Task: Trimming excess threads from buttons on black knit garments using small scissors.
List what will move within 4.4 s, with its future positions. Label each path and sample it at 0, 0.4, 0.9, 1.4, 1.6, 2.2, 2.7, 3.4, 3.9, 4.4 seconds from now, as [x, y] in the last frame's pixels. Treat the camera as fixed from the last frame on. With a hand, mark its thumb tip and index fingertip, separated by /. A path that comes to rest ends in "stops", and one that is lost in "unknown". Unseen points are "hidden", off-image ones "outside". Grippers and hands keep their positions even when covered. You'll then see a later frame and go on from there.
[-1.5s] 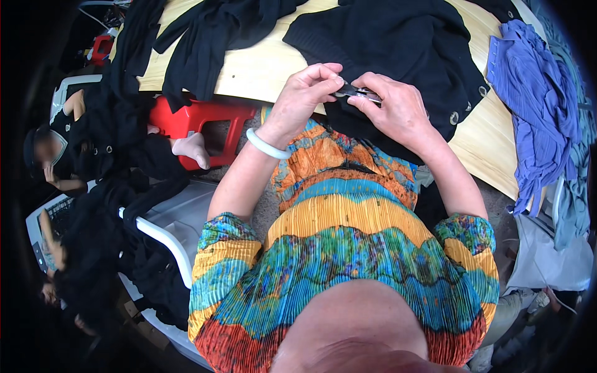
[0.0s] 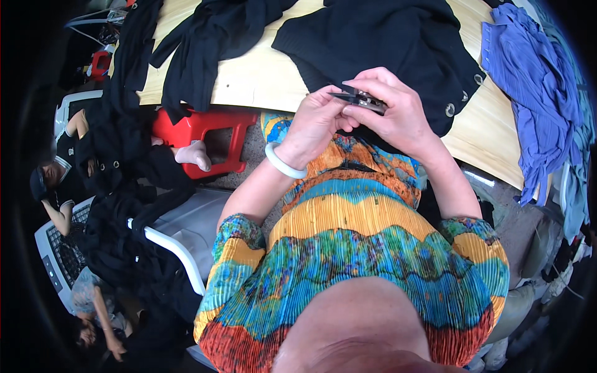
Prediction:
small metal thread snips: [361, 99] [364, 96] [389, 77] [391, 120] [370, 114] [412, 96] [377, 110] [375, 109] [419, 77] [379, 63]
black knit cardigan with large buttons: [382, 51] [381, 51] [367, 58] [386, 59] [393, 59] [383, 58] [394, 59] [388, 58] [382, 64] [393, 46]
left hand: [342, 89]/[349, 94] [330, 90]/[337, 92] [326, 97]/[340, 83] [325, 103]/[342, 82] [330, 99]/[345, 83] [323, 94]/[336, 72] [329, 93]/[338, 68] [328, 93]/[335, 76] [306, 74]/[318, 54] [264, 39]/[288, 21]
right hand: [354, 108]/[353, 83] [355, 100]/[354, 84] [363, 77]/[368, 69] [376, 120]/[368, 86] [368, 114]/[358, 90] [385, 104]/[397, 79] [368, 127]/[382, 105] [366, 115]/[376, 102] [398, 81]/[410, 61] [371, 72]/[366, 36]

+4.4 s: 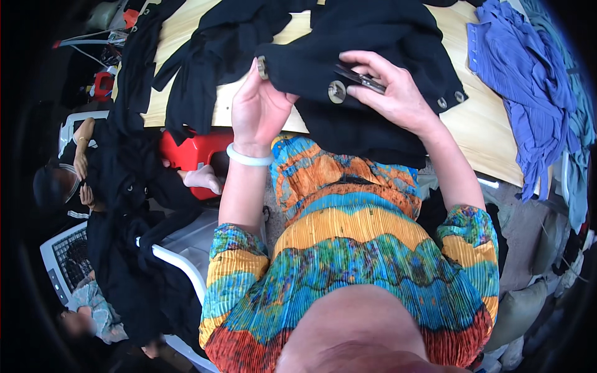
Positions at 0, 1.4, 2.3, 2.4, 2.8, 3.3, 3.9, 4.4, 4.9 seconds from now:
small metal thread snips: [362, 79] [337, 97] [386, 107] [370, 116] [364, 115] [361, 113] [392, 77] [400, 72] [387, 81]
black knit cardigan with large buttons: [373, 61] [364, 52] [372, 61] [374, 62] [374, 64] [370, 64] [367, 69] [359, 71] [367, 56]
left hand: [255, 65]/[275, 47] [293, 89]/[311, 78] [312, 101]/[322, 87] [313, 102]/[323, 85] [313, 105]/[328, 86] [319, 107]/[329, 89] [310, 108]/[327, 87] [265, 89]/[291, 65] [280, 65]/[317, 64]
right hand: [355, 89]/[347, 55] [335, 99]/[323, 72] [368, 114]/[377, 92] [362, 125]/[369, 103] [353, 125]/[361, 106] [352, 120]/[357, 105] [371, 86]/[377, 69] [373, 72]/[374, 64] [364, 88]/[361, 62]

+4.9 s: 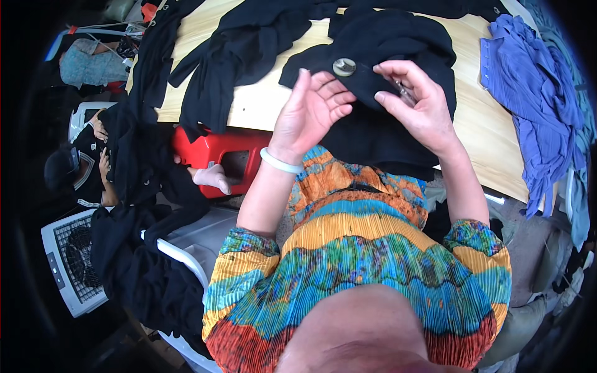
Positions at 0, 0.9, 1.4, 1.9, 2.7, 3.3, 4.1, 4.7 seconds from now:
small metal thread snips: [402, 90] [364, 117] [429, 89] [389, 134] [372, 130] [369, 119] [380, 104] [420, 90]
black knit cardigan with large buttons: [384, 65] [384, 69] [377, 82] [387, 82] [382, 84] [384, 76] [376, 69] [368, 83]
left hand: [301, 69]/[336, 71] [330, 102]/[340, 108] [330, 113]/[348, 110] [337, 119]/[354, 106] [336, 121]/[350, 109] [326, 115]/[345, 103] [298, 94]/[326, 77] [298, 98]/[333, 78]
right hand: [380, 96]/[379, 70] [364, 112]/[353, 97] [403, 88]/[412, 72] [386, 142]/[387, 126] [373, 134]/[379, 122] [369, 111]/[365, 99] [354, 110]/[354, 83] [395, 96]/[410, 67]

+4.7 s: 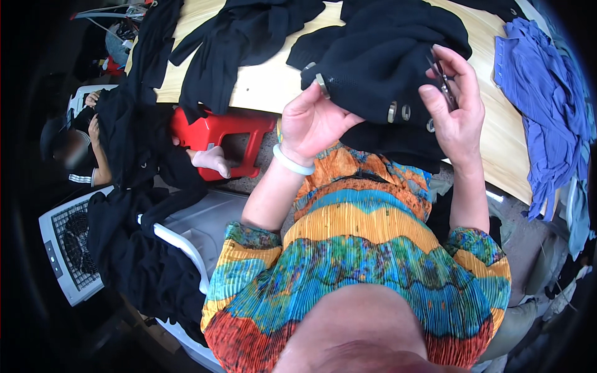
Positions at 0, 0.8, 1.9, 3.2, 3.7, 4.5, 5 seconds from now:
small metal thread snips: [443, 81] [413, 102] [415, 73] [410, 110] [433, 97] [396, 101] [389, 105]
black knit cardigan with large buttons: [387, 67] [398, 74] [401, 66] [411, 73] [405, 70] stops
left hand: [309, 78]/[349, 59] [309, 70]/[340, 54] [361, 88]/[370, 83] [361, 86]/[368, 97] [353, 86]/[369, 88] [360, 103]/[364, 93] [357, 100]/[358, 101]
right hand: [417, 84]/[434, 56] [402, 111]/[404, 80] [393, 78]/[393, 64] [404, 117]/[410, 104] [414, 103]/[423, 81] [396, 95]/[393, 81] [387, 102]/[382, 84]

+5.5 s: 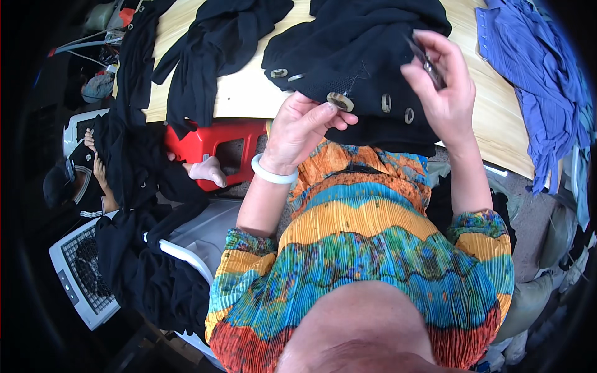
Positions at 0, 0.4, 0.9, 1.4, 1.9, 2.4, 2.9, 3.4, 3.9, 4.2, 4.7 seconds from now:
small metal thread snips: [426, 63] [390, 113] [383, 111] [386, 101] [394, 92] [374, 110] [375, 103] [374, 100] [405, 77] [388, 72] [366, 77]
left hand: [329, 105]/[341, 93] [332, 110]/[346, 95] [334, 112]/[349, 97] [329, 107]/[341, 93] [330, 110]/[341, 95] [331, 101]/[339, 90] [336, 99]/[339, 94] [333, 98]/[334, 101] [313, 90]/[322, 81] [289, 88]/[318, 63] [276, 66]/[300, 53]
right hand: [401, 68]/[415, 41] [385, 124]/[387, 101] [376, 121]/[377, 97] [375, 112]/[380, 93] [377, 103]/[384, 83] [368, 123]/[375, 93] [370, 113]/[376, 92] [369, 111]/[373, 88] [388, 85]/[396, 63] [379, 79]/[376, 54] [357, 86]/[348, 59]

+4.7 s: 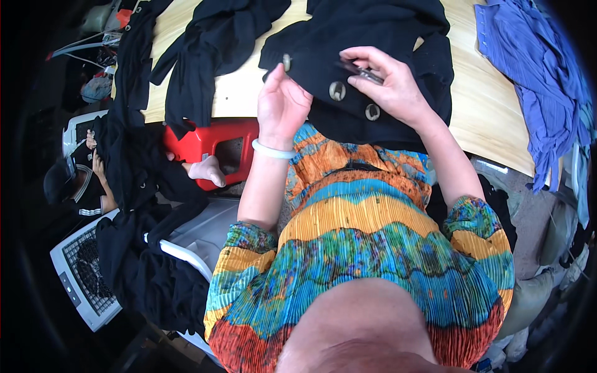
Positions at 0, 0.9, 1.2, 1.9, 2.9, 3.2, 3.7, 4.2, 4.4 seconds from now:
small metal thread snips: [364, 74] [392, 85] [349, 113] [390, 118] [368, 118] stops
black knit cardigan with large buttons: [368, 61] [355, 61] [363, 54] [367, 62] stops
left hand: [273, 64]/[297, 51] [300, 106]/[320, 87] [306, 98]/[319, 80] [307, 108]/[323, 88] [313, 113]/[324, 93] [312, 111]/[325, 92] [300, 108]/[317, 87] [301, 105]/[319, 90] [307, 106]/[324, 92]
right hand: [355, 82]/[345, 56] [371, 90]/[356, 61] [354, 105]/[341, 90] [374, 132]/[383, 101] [360, 130]/[365, 112] [361, 123]/[368, 107] [359, 132]/[368, 110] [359, 127]/[365, 107] [358, 123]/[364, 104]

